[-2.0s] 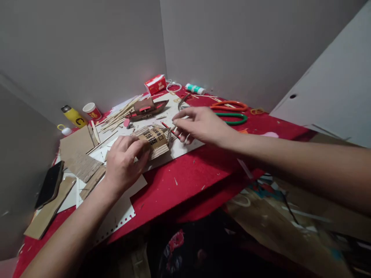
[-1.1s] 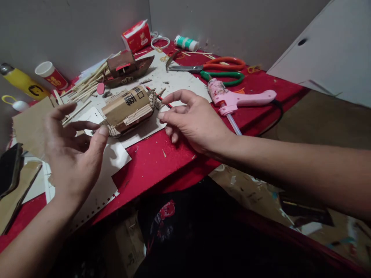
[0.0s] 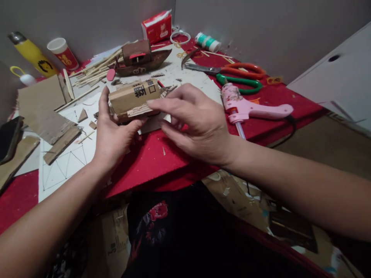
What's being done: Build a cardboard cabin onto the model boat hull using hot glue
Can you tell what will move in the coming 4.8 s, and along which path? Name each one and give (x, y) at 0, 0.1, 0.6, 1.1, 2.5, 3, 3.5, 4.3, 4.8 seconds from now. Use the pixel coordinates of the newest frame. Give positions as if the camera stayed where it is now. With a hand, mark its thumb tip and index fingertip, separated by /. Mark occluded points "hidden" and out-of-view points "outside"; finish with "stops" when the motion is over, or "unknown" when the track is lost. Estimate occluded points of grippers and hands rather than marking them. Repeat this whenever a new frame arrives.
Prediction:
cardboard model boat with printed cabin: (135, 101) (135, 101) (136, 100) (135, 100) (130, 106) (130, 106) (130, 106) (140, 96) (160, 139)
right hand: (160, 119)/(149, 106) (156, 119)/(145, 110) (148, 117)/(143, 118) (150, 119)/(140, 117) (154, 225)/(146, 215) unknown

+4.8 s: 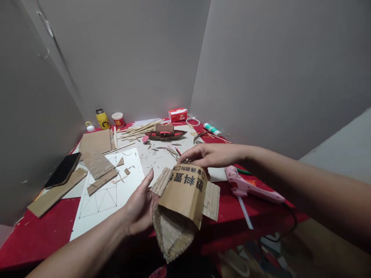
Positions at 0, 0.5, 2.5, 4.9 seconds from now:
cardboard model boat with printed cabin: (183, 198) (174, 202) (129, 152) (124, 155)
scissors with red and green handles: (242, 171) (242, 171) (242, 171) (232, 236)
left hand: (156, 172)/(182, 182) (157, 179)/(177, 178) (106, 160)/(117, 144) (102, 161)/(114, 149)
right hand: (190, 174)/(178, 169) (178, 162)/(170, 160) (266, 177)/(262, 173) (246, 232)/(220, 277)

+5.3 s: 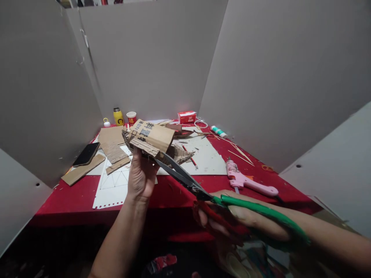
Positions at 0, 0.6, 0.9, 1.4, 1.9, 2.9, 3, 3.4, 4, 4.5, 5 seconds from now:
cardboard model boat with printed cabin: (154, 141) (164, 146) (166, 145) (164, 148) (163, 148) (161, 148) (160, 148) (122, 145) (132, 149) (138, 156) (139, 158)
scissors with red and green handles: (213, 202) (209, 198) (209, 195) (207, 191) (206, 191) (209, 192) (212, 196) (213, 166) (214, 152) (216, 150) (220, 150)
left hand: (136, 146)/(142, 138) (147, 147)/(152, 142) (150, 149)/(155, 144) (148, 150)/(153, 145) (148, 151)/(152, 144) (148, 149)/(149, 145) (146, 149)/(149, 145) (101, 151)/(111, 138) (116, 152)/(132, 142) (126, 150)/(141, 143) (138, 151)/(155, 148)
right hand: (225, 208)/(206, 229) (219, 204)/(205, 223) (217, 199)/(206, 219) (211, 197)/(210, 213) (207, 197)/(220, 207) (209, 201)/(224, 207) (215, 209)/(227, 212) unknown

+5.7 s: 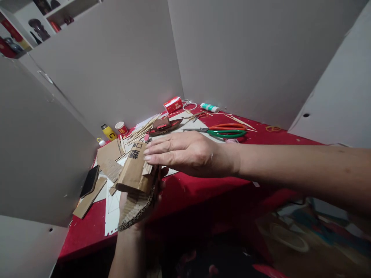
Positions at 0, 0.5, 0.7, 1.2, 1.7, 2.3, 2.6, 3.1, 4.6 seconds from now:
cardboard model boat with printed cabin: (138, 176) (136, 178) (136, 175) (122, 161) (135, 159) (177, 113) (204, 82) (165, 161) (165, 162)
left hand: (135, 171)/(150, 159) (134, 171)/(148, 157) (134, 171)/(147, 157) (109, 164)/(118, 148) (107, 170)/(120, 161) (108, 185)/(103, 196) (102, 177)/(100, 176) (113, 162)/(113, 159) (149, 167)/(148, 150)
right hand: (164, 163)/(149, 166) (159, 166)/(145, 168) (159, 161)/(140, 159) (141, 171)/(141, 163) (158, 173)/(149, 172) unknown

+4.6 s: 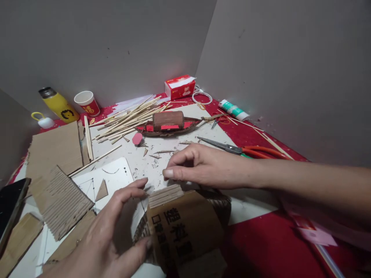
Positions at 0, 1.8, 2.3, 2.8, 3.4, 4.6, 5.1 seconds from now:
cardboard model boat with printed cabin: (184, 229) (184, 229) (184, 229) (187, 243) (163, 223) (162, 237) (159, 254)

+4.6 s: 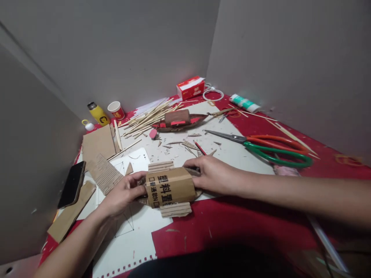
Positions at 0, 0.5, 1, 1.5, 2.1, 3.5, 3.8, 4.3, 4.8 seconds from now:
cardboard model boat with printed cabin: (169, 188) (167, 200) (167, 199) (169, 197) (169, 197) (168, 197) (172, 184) (178, 160) (175, 162)
left hand: (154, 188)/(158, 177) (156, 198)/(162, 194) (161, 194)/(164, 199) (160, 191)/(157, 202) (155, 193)/(154, 186) (156, 188)/(147, 191) (150, 181)/(148, 171) (137, 161)/(136, 166) (139, 167)/(141, 165)
right hand: (187, 180)/(181, 179) (183, 183)/(180, 186) (190, 183)/(188, 186) (193, 181)/(191, 186) (195, 184)/(196, 187) (195, 185)/(194, 186) (195, 174)/(192, 177) (191, 160)/(190, 161) (197, 156)/(199, 156)

